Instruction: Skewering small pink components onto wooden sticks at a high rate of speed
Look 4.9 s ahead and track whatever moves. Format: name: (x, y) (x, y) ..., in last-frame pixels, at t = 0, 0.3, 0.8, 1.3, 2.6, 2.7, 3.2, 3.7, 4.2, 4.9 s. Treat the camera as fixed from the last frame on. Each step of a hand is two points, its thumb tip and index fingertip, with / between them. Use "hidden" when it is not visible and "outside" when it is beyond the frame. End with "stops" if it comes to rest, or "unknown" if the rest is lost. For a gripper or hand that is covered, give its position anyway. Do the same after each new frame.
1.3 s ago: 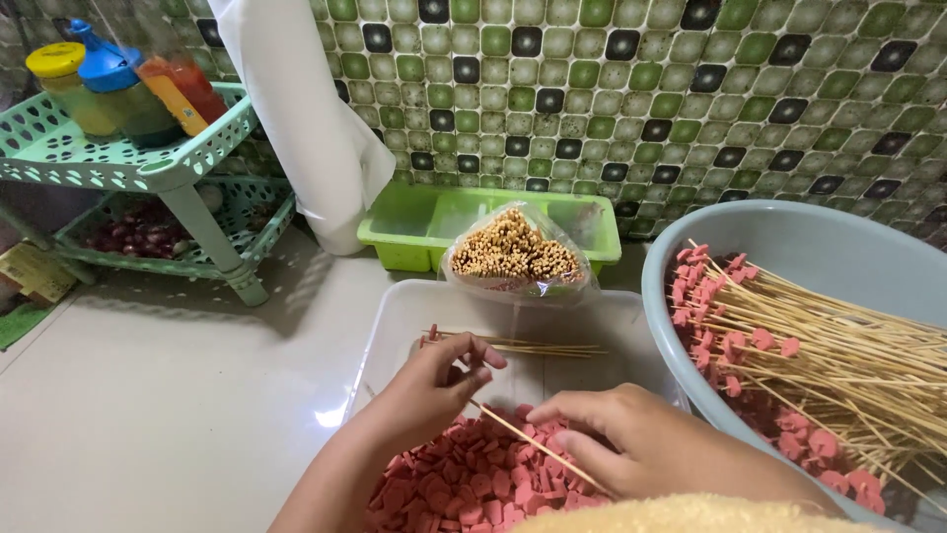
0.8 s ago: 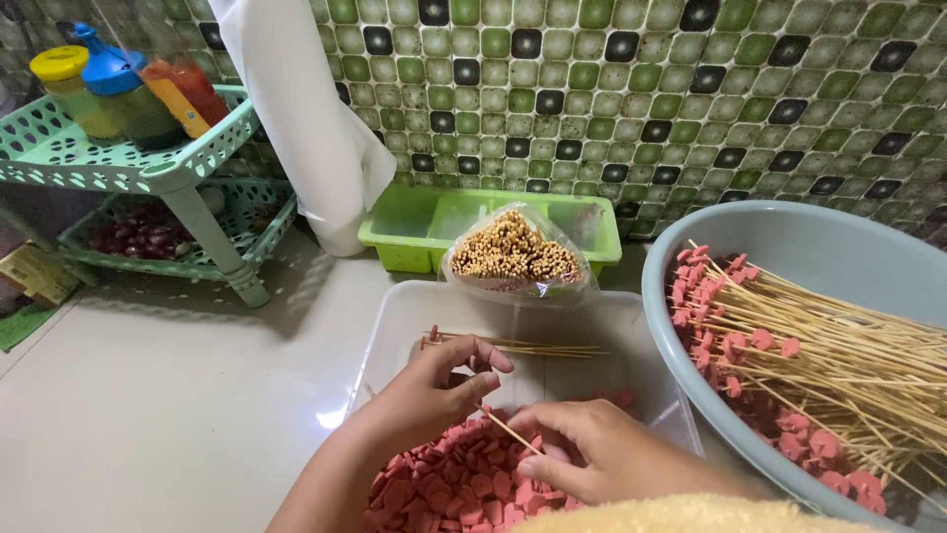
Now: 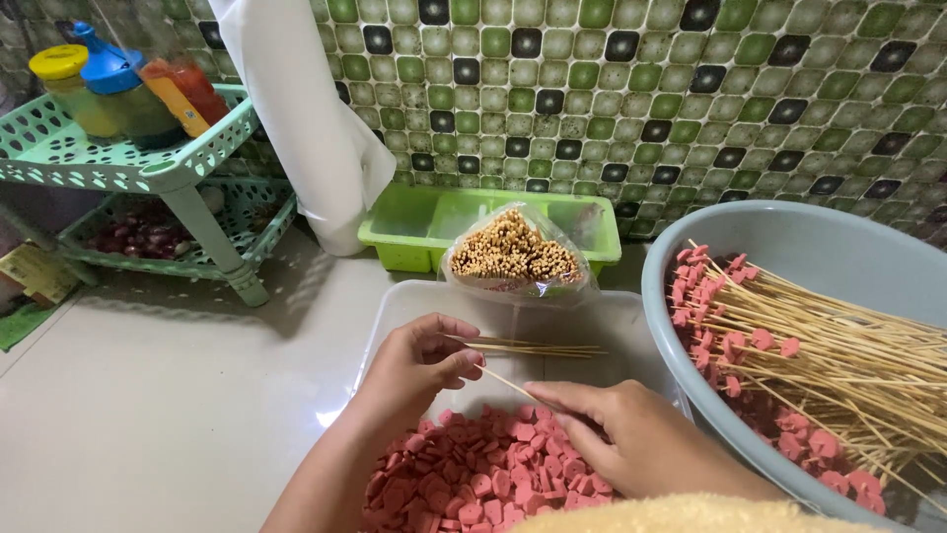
wooden skewer: (539, 398) (535, 394) (536, 391) (545, 391) (506, 349) stops
small pink slice: (479, 363) (479, 357) (482, 360) hidden (419, 345) (420, 344) (425, 344) stops
left hand: (473, 359)/(476, 340) (471, 354)/(476, 338) (477, 359)/(480, 340) (486, 377)/(496, 348) (460, 415)/(463, 420) (458, 419)/(463, 421) (473, 408)/(461, 411) (468, 422)/(461, 419) (474, 416)/(462, 420) (465, 412)/(459, 417)
right hand: (573, 428)/(529, 394) (571, 425)/(531, 393) (571, 423)/(536, 391) (576, 421)/(542, 391) (530, 348)/(530, 344) (531, 357)/(527, 340) (550, 356)/(548, 348) (525, 324)/(507, 320) (558, 258)/(560, 255) (554, 254)/(554, 252)

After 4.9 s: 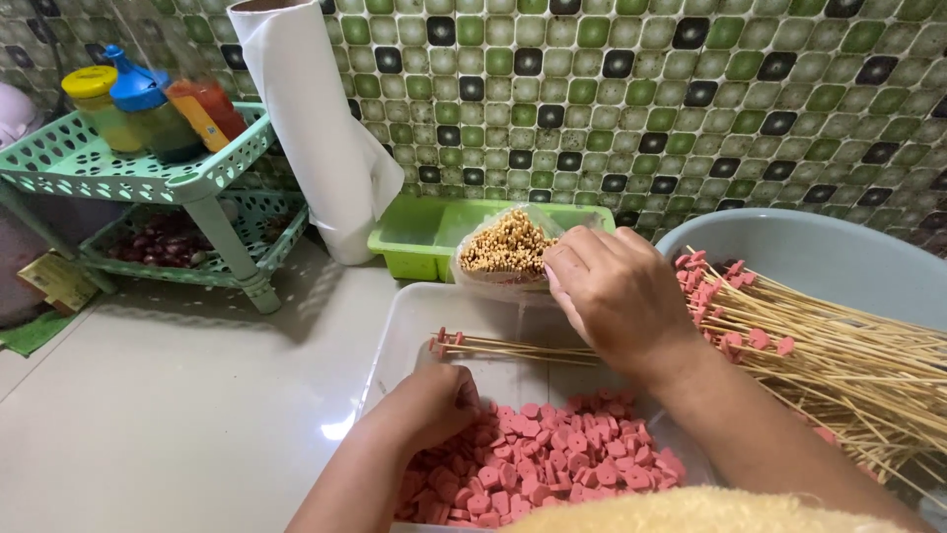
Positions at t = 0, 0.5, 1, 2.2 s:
wooden skewer: hidden (590, 241) (651, 295) (568, 416)
small pink slice: hidden (488, 395) (479, 336) (504, 366)
left hand: (472, 417)/(465, 422) (483, 402)/(473, 397) (473, 339)/(466, 345) (499, 368)/(497, 368)
right hand: (558, 260)/(559, 258) (627, 199)/(635, 188) (750, 236)/(756, 200) (579, 431)/(561, 423)

